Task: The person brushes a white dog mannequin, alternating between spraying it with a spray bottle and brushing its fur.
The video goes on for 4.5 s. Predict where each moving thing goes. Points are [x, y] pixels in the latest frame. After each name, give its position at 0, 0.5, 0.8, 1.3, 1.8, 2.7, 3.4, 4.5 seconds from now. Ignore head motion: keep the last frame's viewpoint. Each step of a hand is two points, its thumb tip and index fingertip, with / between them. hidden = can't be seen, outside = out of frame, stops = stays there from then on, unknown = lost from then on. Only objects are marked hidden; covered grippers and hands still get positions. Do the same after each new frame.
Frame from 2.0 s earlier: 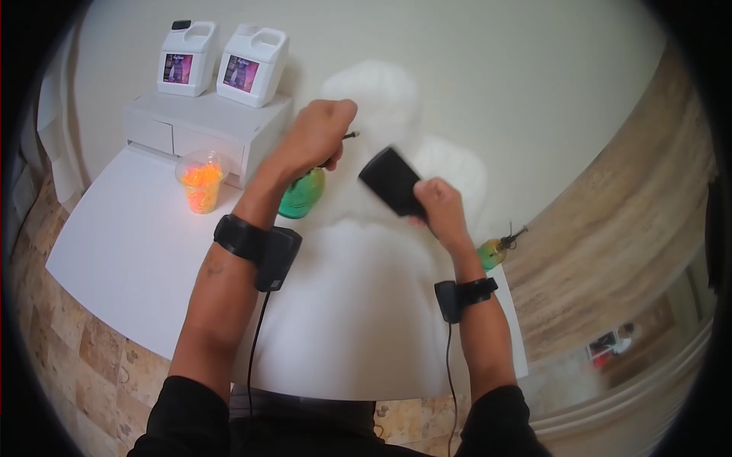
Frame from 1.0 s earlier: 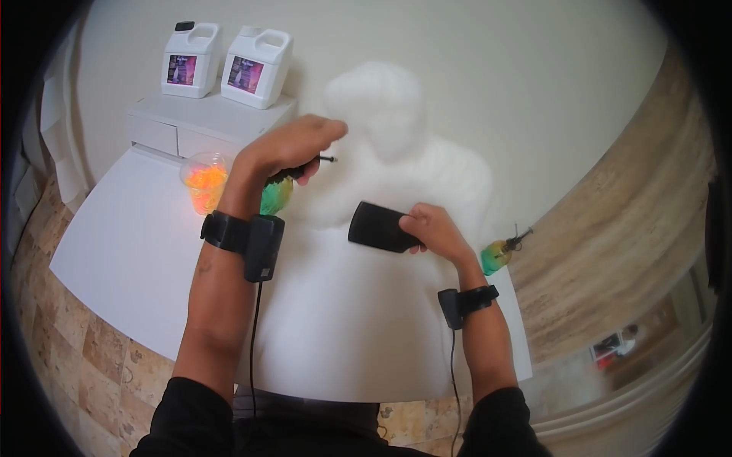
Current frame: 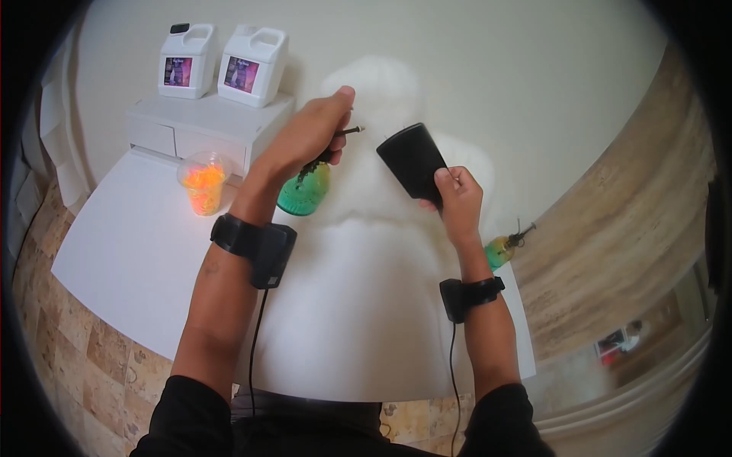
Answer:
green and yellow glass spray bottle: [308, 179] [301, 176] [295, 185] [301, 182] [289, 197] [285, 186] [282, 197] [292, 180]
black paddle hairbrush: [417, 166] [414, 152] [396, 187] [420, 150] [401, 205] [395, 193] [386, 232] [409, 174]
left hand: [354, 90]/[341, 128] [336, 92]/[332, 118] [340, 114]/[332, 134] [338, 101]/[332, 126] [345, 130]/[331, 157] [347, 125]/[327, 152] [357, 145]/[328, 172] [346, 89]/[334, 129]
right hand: [438, 167]/[435, 179] [437, 150]/[434, 166] [416, 185]/[419, 196] [444, 150]/[438, 163] [419, 197]/[426, 210] [413, 190]/[420, 199] [399, 221]/[412, 229] [428, 171]/[428, 184]

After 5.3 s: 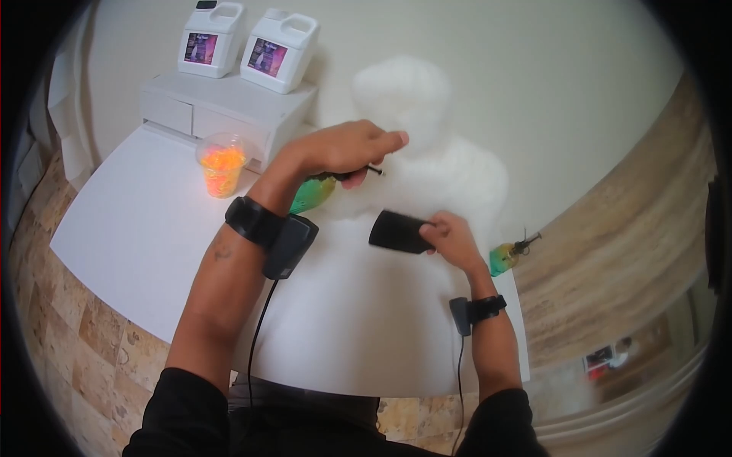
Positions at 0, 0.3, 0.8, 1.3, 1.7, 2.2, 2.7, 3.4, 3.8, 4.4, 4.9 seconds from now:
green and yellow glass spray bottle: [318, 189] [344, 176] [338, 185] [349, 183] [363, 178] [369, 179] [366, 175] [359, 172] [373, 177] stops
black paddle hairbrush: [406, 233] [456, 173] [407, 223] [416, 204] [465, 182] [413, 241] [480, 161] [472, 170] [438, 190] [484, 170] [417, 228]
left hand: [408, 144]/[366, 169] [389, 76]/[384, 121] [410, 107]/[386, 146] [411, 105]/[387, 143] [404, 94]/[391, 133] [415, 103]/[398, 136] [419, 96]/[397, 133] [409, 96]/[389, 128] [414, 97]/[400, 129] [411, 87]/[399, 121] [411, 91]/[399, 125]
right hand: [421, 230]/[429, 235] [469, 174]/[463, 185] [426, 217]/[432, 225] [435, 199]/[436, 208] [483, 188]/[474, 198] [430, 229]/[440, 231] [498, 173]/[484, 185] [492, 183]/[484, 190] [458, 192]/[457, 203] [499, 183]/[482, 193] [433, 221]/[440, 231]

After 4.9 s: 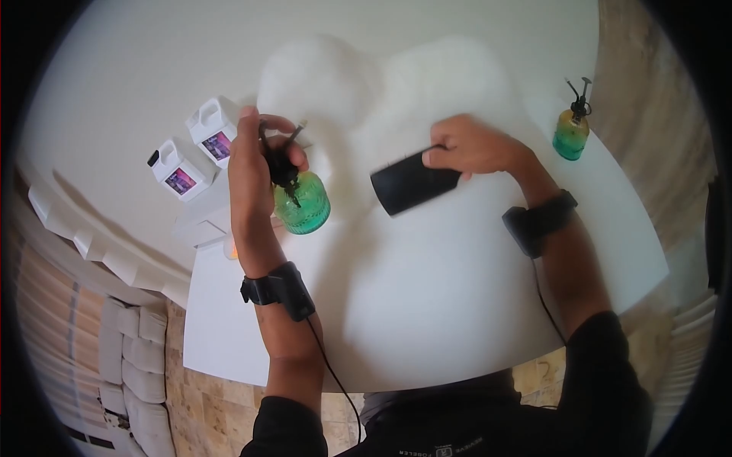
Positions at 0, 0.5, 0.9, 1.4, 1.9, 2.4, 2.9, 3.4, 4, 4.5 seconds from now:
green and yellow glass spray bottle: [297, 192] [304, 188] [300, 191] [304, 194] [311, 194] [313, 188] [308, 208] [323, 195] [297, 190] [300, 216]
black paddle hairbrush: [420, 179] [411, 95] [401, 178] [413, 82] [407, 182] [403, 111] [426, 184] [412, 136] [404, 105] [418, 194]
left hand: [250, 109]/[290, 127] [262, 104]/[298, 126] [255, 107]/[294, 128] [278, 106]/[308, 132] [286, 105]/[307, 140] [268, 102]/[298, 135] [315, 124]/[317, 161] [315, 111]/[319, 145] [258, 108]/[280, 139] [319, 126]/[318, 164]
right hand: [428, 162]/[451, 162] [437, 86]/[445, 104] [411, 157]/[429, 152] [442, 78]/[445, 98] [416, 160]/[438, 156] [423, 98]/[437, 113] [439, 170]/[455, 166] [429, 110]/[443, 122] [429, 96]/[439, 110] [428, 170]/[445, 169]

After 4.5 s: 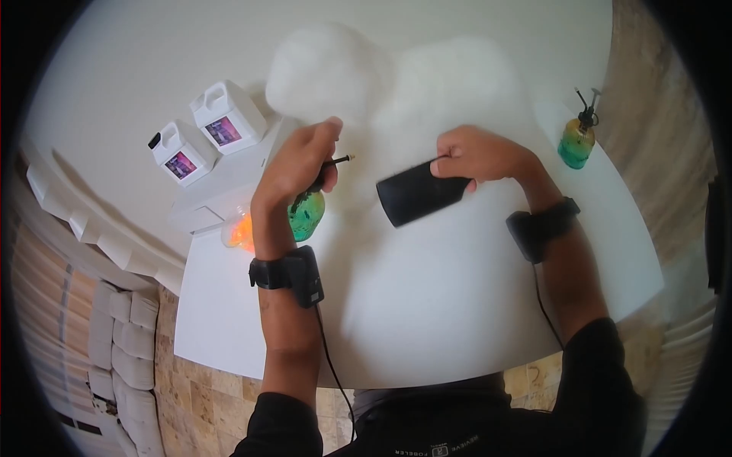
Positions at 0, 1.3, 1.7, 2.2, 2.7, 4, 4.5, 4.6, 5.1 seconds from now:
green and yellow glass spray bottle: [307, 206] [307, 170] [309, 176] [309, 182] [304, 196] [303, 181] [298, 186] [296, 194] [303, 179]
black paddle hairbrush: [426, 191] [405, 101] [409, 149] [404, 149] [421, 188] [413, 108] [403, 162] [405, 176] [406, 111]
left hand: [332, 116]/[327, 154] [262, 92]/[290, 117] [277, 93]/[300, 122] [287, 95]/[308, 126] [302, 108]/[311, 143] [281, 97]/[297, 127] [278, 101]/[292, 131] [289, 105]/[300, 137] [269, 96]/[293, 122]
right hand: [438, 168]/[453, 168] [431, 97]/[437, 114] [425, 140]/[443, 143] [419, 136]/[437, 145] [431, 163]/[449, 166] [436, 100]/[445, 118] [416, 149]/[431, 154] [415, 162]/[435, 164] [430, 102]/[440, 121]

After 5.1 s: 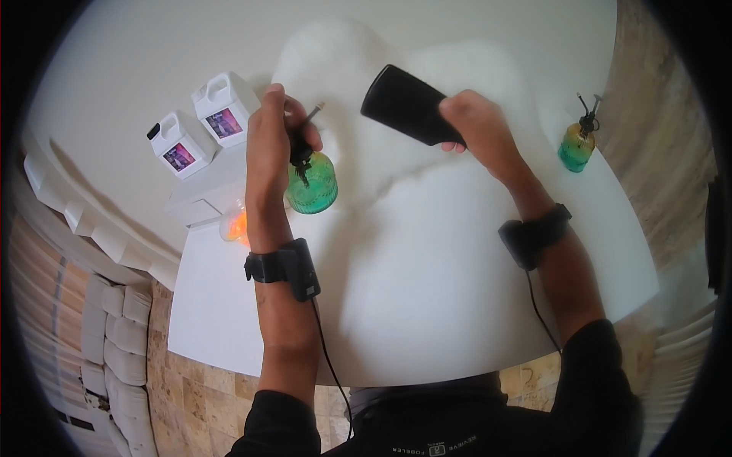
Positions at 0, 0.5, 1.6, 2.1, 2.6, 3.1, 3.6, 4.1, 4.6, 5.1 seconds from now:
green and yellow glass spray bottle: [308, 173] [304, 198] [311, 176] [304, 161] [310, 181] [316, 191] [306, 194] [308, 195] [339, 169] [318, 223]
black paddle hairbrush: [413, 109] [413, 166] [420, 144] [409, 111] [413, 112] [420, 158] [420, 171] [423, 147] [443, 82] [430, 174]
left hand: [278, 87]/[300, 115] [327, 109]/[322, 146] [285, 86]/[305, 121] [250, 86]/[275, 112] [305, 92]/[310, 126] [307, 98]/[316, 139] [292, 105]/[307, 137] [298, 103]/[309, 141] [325, 73]/[338, 114] [329, 141]/[335, 184]
right hand: [438, 101]/[446, 121] [426, 155]/[446, 160] [434, 128]/[447, 141] [439, 103]/[445, 115] [439, 103]/[448, 118] [437, 151]/[452, 151] [432, 148]/[449, 152] [439, 132]/[454, 139] [472, 76]/[474, 94] [440, 165]/[462, 158]

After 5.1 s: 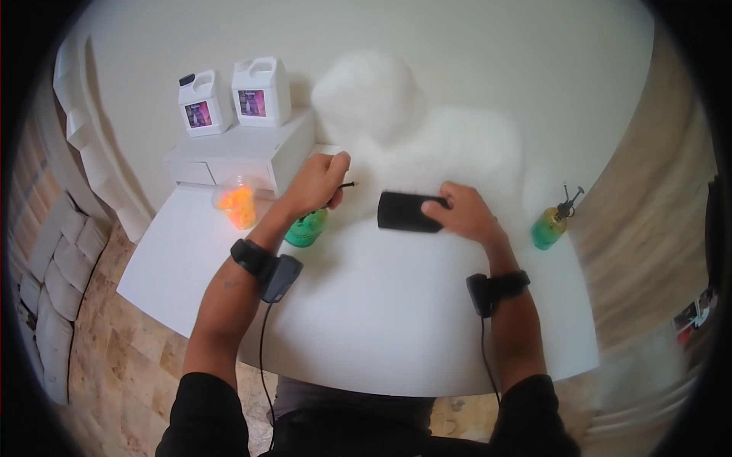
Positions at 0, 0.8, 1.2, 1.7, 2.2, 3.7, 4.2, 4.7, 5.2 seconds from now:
green and yellow glass spray bottle: [310, 221] [332, 196] [302, 202] [299, 192] [290, 190] [286, 193] [286, 191] stops
black paddle hairbrush: [415, 213] [425, 152] [407, 219] [409, 147] [396, 212] [408, 135] [397, 196] [386, 189] [402, 162]
left hand: [345, 155]/[336, 193] [349, 118]/[352, 156] [317, 125]/[317, 160] [312, 103]/[316, 141] [310, 102]/[311, 139] [316, 112]/[310, 147] [312, 107]/[307, 142] [304, 101]/[303, 140] [305, 99]/[306, 137]
right hand: [426, 207]/[446, 208] [441, 148]/[447, 164] [417, 210]/[432, 216] [424, 143]/[433, 157] [408, 208]/[424, 211] [426, 134]/[434, 145] [411, 193]/[423, 202] [406, 183]/[420, 192] [421, 161]/[429, 171]

